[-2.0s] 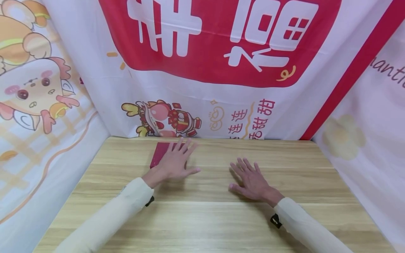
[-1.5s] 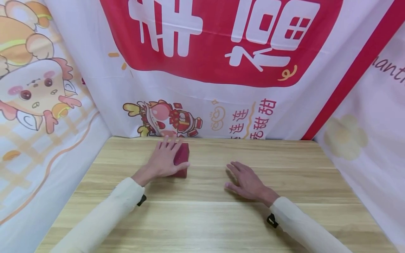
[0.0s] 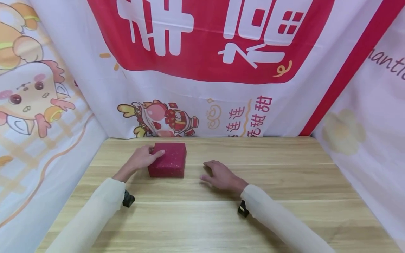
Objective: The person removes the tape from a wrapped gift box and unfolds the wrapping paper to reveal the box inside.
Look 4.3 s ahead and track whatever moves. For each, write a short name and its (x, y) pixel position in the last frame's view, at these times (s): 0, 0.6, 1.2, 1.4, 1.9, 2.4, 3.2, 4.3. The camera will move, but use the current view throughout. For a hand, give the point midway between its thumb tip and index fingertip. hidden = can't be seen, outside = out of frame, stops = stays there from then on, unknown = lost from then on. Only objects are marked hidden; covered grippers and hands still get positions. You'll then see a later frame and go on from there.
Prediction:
red wrapped gift box: (168, 160) (170, 160) (178, 161) (181, 161) (192, 163) (199, 165) (205, 164) (206, 152)
left hand: (156, 150) (156, 152) (164, 155) (168, 155) (178, 156) (185, 159) (191, 157) (191, 148)
right hand: (200, 169) (189, 163) (190, 158) (194, 157) (203, 156) (210, 159) (216, 159) (218, 151)

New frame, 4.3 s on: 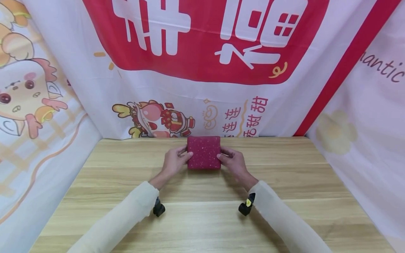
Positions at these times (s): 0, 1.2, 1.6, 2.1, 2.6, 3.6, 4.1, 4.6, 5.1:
red wrapped gift box: (204, 153) (202, 151) (202, 152) (203, 151) (204, 153) (203, 161) (202, 165) stops
left hand: (188, 148) (183, 145) (185, 144) (188, 149) (187, 154) (184, 158) (185, 162) stops
right hand: (215, 151) (214, 153) (215, 147) (215, 149) (217, 154) (216, 162) (214, 169) (214, 161) (213, 161)

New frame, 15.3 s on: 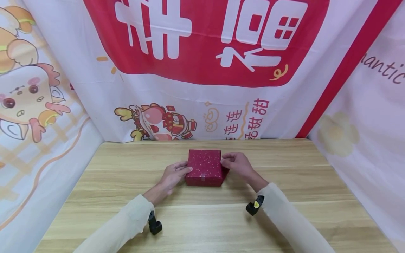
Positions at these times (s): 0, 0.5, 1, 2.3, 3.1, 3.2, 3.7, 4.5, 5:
red wrapped gift box: (205, 167) (204, 167) (204, 168) (206, 182) (211, 181) stops
right hand: (219, 159) (213, 161) (213, 161) (210, 165) (214, 162) (214, 162) (218, 163) (223, 177) (223, 177)

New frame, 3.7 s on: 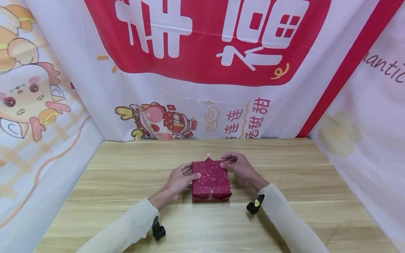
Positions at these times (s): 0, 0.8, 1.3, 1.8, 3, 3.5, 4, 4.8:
right hand: (218, 162) (223, 176) stops

